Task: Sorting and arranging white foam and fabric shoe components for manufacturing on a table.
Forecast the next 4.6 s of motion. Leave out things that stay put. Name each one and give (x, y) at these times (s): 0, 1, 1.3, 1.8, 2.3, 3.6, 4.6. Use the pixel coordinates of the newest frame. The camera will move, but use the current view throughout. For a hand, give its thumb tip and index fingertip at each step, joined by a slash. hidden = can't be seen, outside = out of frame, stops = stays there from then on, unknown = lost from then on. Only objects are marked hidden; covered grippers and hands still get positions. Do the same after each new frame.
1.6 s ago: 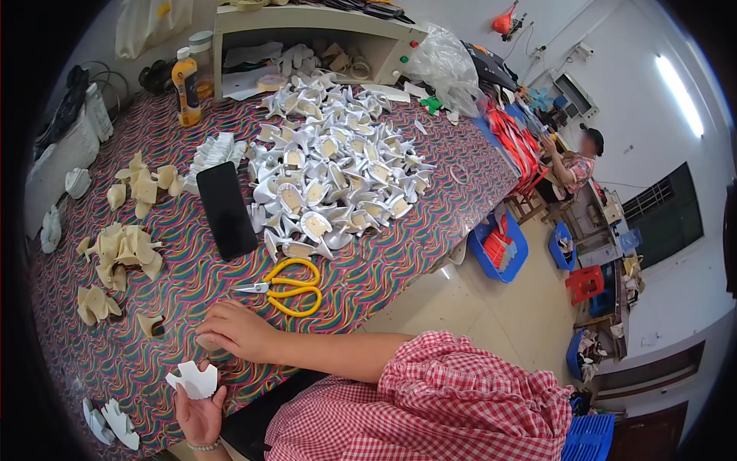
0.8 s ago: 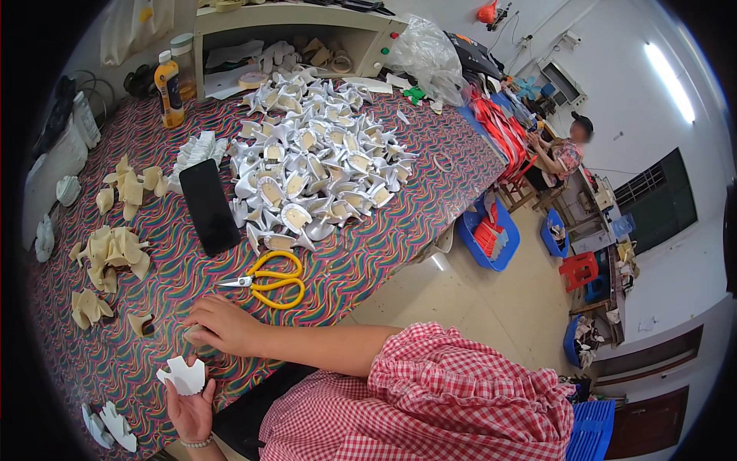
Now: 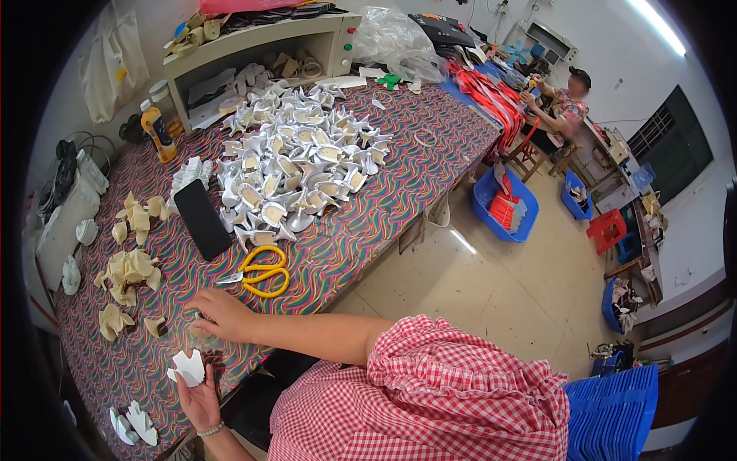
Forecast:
white fabric heel cover: (188, 368) (162, 365) (171, 368) (186, 372) (185, 374) (177, 348) (194, 369)
beige plastic shoe heel: (199, 330) (204, 411) (165, 378) (166, 318) (165, 329) (198, 367) (169, 320)
left hand: (176, 376)/(178, 356) (152, 375)/(156, 350) (169, 388)/(167, 363) (174, 380)/(173, 356) (176, 383)/(173, 362) (170, 356)/(175, 337) (184, 374)/(185, 355)
right hand: (199, 327)/(191, 309) (221, 419)/(215, 414) (164, 371)/(160, 365) (166, 311)/(164, 310) (164, 323)/(161, 320) (201, 361)/(193, 362) (168, 311)/(166, 315)

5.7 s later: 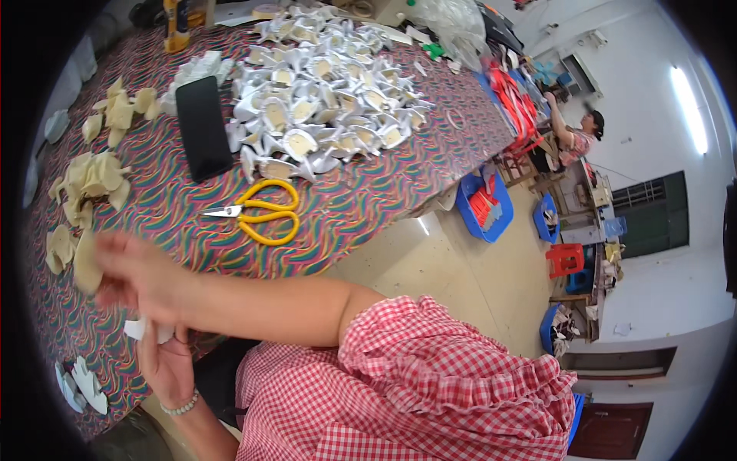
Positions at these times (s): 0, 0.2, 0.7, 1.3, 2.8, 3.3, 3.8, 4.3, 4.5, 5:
white fabric heel cover: (140, 330) (167, 330) (166, 345) (166, 346) (190, 324) (196, 341) (205, 359) (213, 366) (218, 372) (225, 361)
beige plastic shoe heel: (87, 263) (163, 222) (184, 351) (181, 350) (197, 334) (211, 352) (209, 358) (211, 366) (231, 377) (222, 368)
left hand: (148, 331)/(151, 306) (153, 340)/(159, 309) (164, 343)/(164, 310) (161, 345)/(166, 312) (185, 341)/(200, 328) (217, 370)/(205, 341) (205, 368)/(204, 350) (202, 372)/(201, 356) (217, 381)/(210, 364) (224, 383)/(223, 363)
right hand: (102, 252)/(92, 243) (178, 214)/(162, 214) (203, 351)/(184, 347) (198, 351)/(177, 347) (193, 271)/(181, 319) (208, 333)/(201, 323) (198, 334)/(191, 332) (211, 351)/(200, 345) (223, 362)/(215, 358) (217, 349)/(202, 341)

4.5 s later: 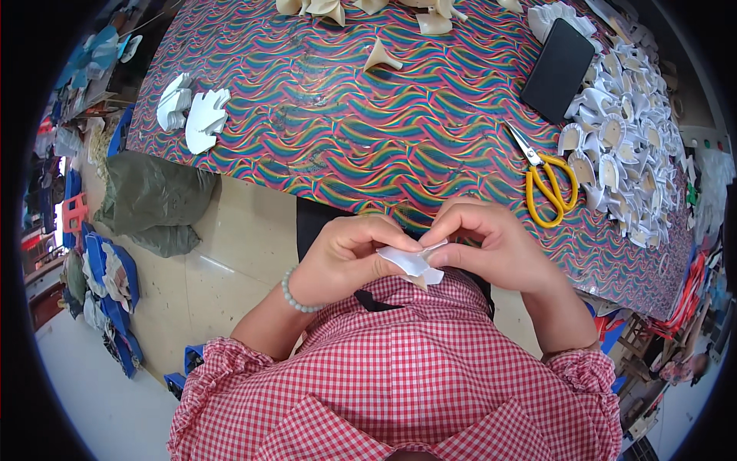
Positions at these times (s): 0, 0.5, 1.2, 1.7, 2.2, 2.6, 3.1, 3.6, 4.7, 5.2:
white fabric heel cover: (411, 263) (427, 261) (409, 238) (414, 202) (399, 190) (412, 221) (406, 243) (377, 217) (407, 195) (405, 231)
beige plastic shoe heel: (419, 280) (421, 265) (424, 244) (416, 222) (405, 213) (425, 225) (415, 226) (391, 219) (413, 201) (413, 238)
left hand: (396, 265)/(408, 247) (393, 270)/(434, 265) (391, 238)/(413, 217) (404, 218)/(412, 190) (395, 199)/(396, 176) (399, 220)/(407, 194) (387, 193)/(407, 226) (355, 161)/(391, 191) (415, 234)/(423, 193) (423, 265)/(433, 212)
right hand: (434, 264)/(427, 251) (432, 244)/(421, 221) (422, 214)/(417, 202) (437, 220)/(434, 198) (419, 216)/(422, 198) (431, 230)/(434, 207) (423, 223)/(415, 211) (416, 231)/(404, 211) (418, 214)/(427, 195) (417, 227)/(400, 212)

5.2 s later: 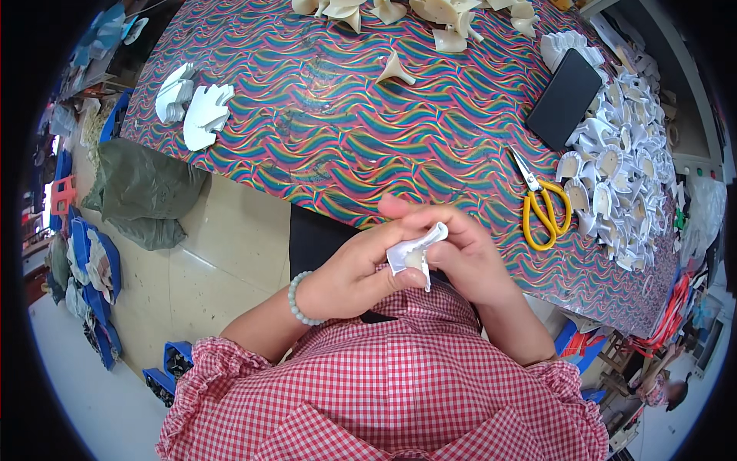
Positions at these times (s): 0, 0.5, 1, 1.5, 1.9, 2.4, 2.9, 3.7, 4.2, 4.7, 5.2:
white fabric heel cover: (410, 251) (408, 273) (409, 258) (416, 257) (421, 254) (427, 228) (427, 248) (429, 179) hidden hidden hidden
beige plastic shoe heel: (417, 258) (416, 274) (417, 258) (424, 259) (420, 259) (425, 231) (426, 255) hidden hidden hidden hidden
white fabric heel cover: (206, 115) (206, 115) (206, 115) (206, 115) (206, 115) (206, 115) (206, 115) (206, 115) (238, 103) (377, 207) (405, 200)
beige plastic shoe heel: (394, 69) (394, 69) (394, 69) (394, 69) (394, 69) (394, 69) (394, 69) (394, 69) (394, 69) (382, 98) (469, 157)
left hand: (426, 285)/(437, 234) (419, 298)/(431, 254) (426, 272)/(435, 230) (428, 270)/(430, 226) (413, 307)/(467, 216) (393, 162)/(473, 180) (422, 240)/(441, 230) (303, 148)/(308, 137) (237, 114)/(221, 106) (367, 210)/(386, 185) (400, 194)/(427, 182)
right hand: (422, 248)/(407, 233) (448, 243)/(415, 252) (423, 245)/(412, 202) (434, 249)/(424, 202) (410, 283)/(391, 249) (421, 243)/(408, 212) (451, 227)/(389, 181) (435, 182)/(421, 150) (638, 159)/(668, 149) (383, 89)/(387, 73) (473, 165)/(473, 153)

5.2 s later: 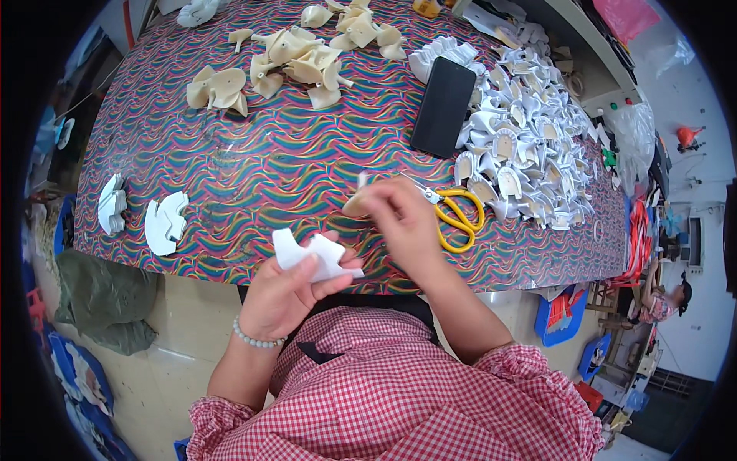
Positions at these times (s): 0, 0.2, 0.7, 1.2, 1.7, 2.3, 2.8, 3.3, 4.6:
white fabric heel cover: (316, 257) (303, 264) (301, 276) (299, 272) (308, 254) (347, 281) (344, 282) (337, 295) (351, 307)
beige plastic shoe heel: (358, 202) (370, 248) (323, 291) (317, 284) (318, 273) (351, 298) (346, 301) (341, 313) hidden
left hand: (307, 255)/(330, 235) (288, 261)/(314, 240) (306, 277)/(326, 243) (303, 273)/(326, 242) (325, 275)/(337, 254) (339, 302)/(356, 300) (339, 323)/(340, 297) (330, 311)/(336, 299) (331, 319)/(351, 305)
right hand: (367, 206)/(364, 195) (377, 248)/(369, 225) (337, 305)/(330, 288) (335, 299)/(325, 282) (338, 266)/(329, 254) (367, 275)/(356, 265) (366, 283)/(366, 267) (362, 295)/(360, 287) (348, 280)/(334, 276)

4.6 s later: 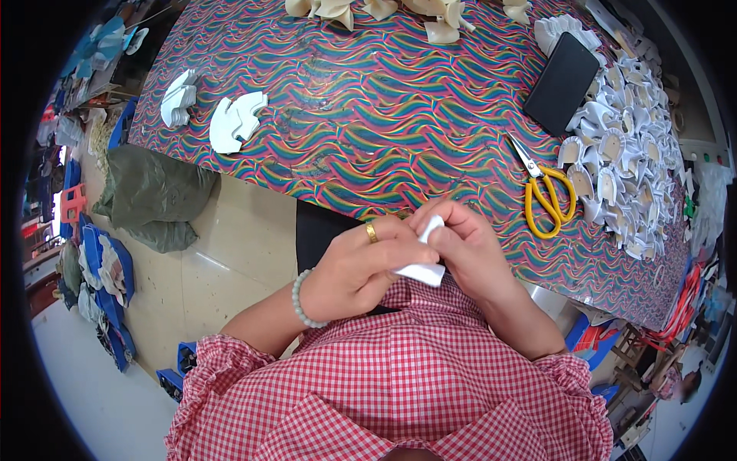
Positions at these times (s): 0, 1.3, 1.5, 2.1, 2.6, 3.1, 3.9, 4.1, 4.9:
white fabric heel cover: (425, 256) (411, 212) (413, 208) (397, 247) (390, 257) (390, 239) (420, 233) (410, 209) (408, 268)
beige plastic shoe heel: hidden (416, 232) (420, 222) (406, 232) (394, 243) (396, 241) (413, 222) (418, 217) (416, 266)
left hand: (397, 263)/(427, 253) (407, 216)/(414, 194) (405, 214)/(410, 187) (381, 193)/(408, 210) (380, 199)/(393, 218) (389, 179)/(409, 214) (414, 237)/(433, 221) (416, 236)/(424, 201) (426, 283)/(433, 244)
right hand: (432, 225)/(416, 217) (423, 228)/(428, 209) (419, 240)/(428, 206) (418, 227)/(414, 218) (410, 244)/(405, 227) (412, 233)/(414, 232) (433, 240)/(445, 233) (419, 229)/(428, 210) (441, 247)/(421, 250)

